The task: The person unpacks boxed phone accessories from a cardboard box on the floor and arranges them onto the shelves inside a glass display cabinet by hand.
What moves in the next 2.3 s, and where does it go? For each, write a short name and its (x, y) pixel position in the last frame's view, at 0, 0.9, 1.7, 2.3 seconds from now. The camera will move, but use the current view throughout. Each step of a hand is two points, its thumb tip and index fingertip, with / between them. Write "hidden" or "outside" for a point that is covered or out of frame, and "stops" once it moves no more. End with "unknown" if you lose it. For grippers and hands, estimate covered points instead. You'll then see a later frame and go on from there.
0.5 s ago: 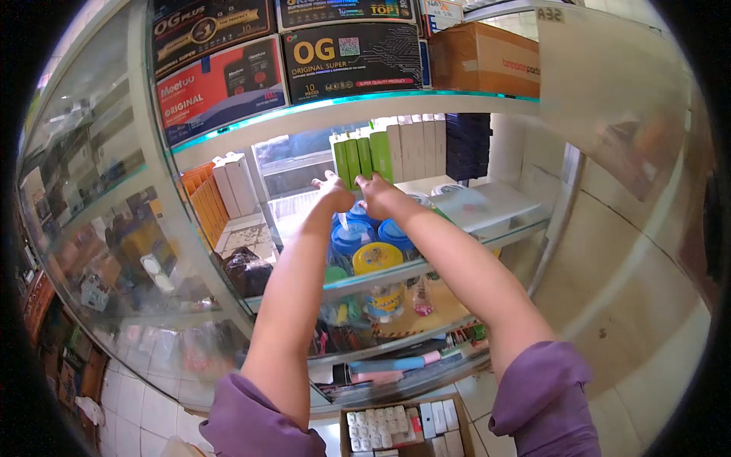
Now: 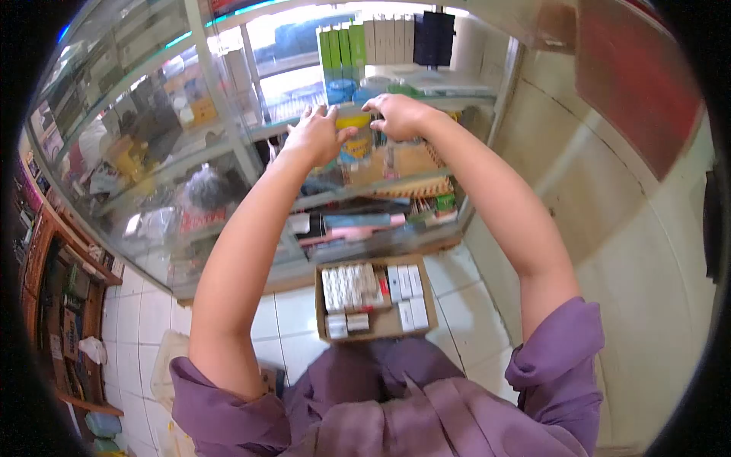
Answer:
pair of white accessory boxes: (412, 314) (412, 314) (407, 312) (393, 225)
left hand: (352, 129)/(333, 112) (400, 314)/(391, 314) (401, 317)/(398, 321) (395, 248)/(385, 245)
right hand: (371, 128)/(365, 111) (417, 312)/(421, 312) (412, 311)/(423, 294) (405, 239)/(412, 210)

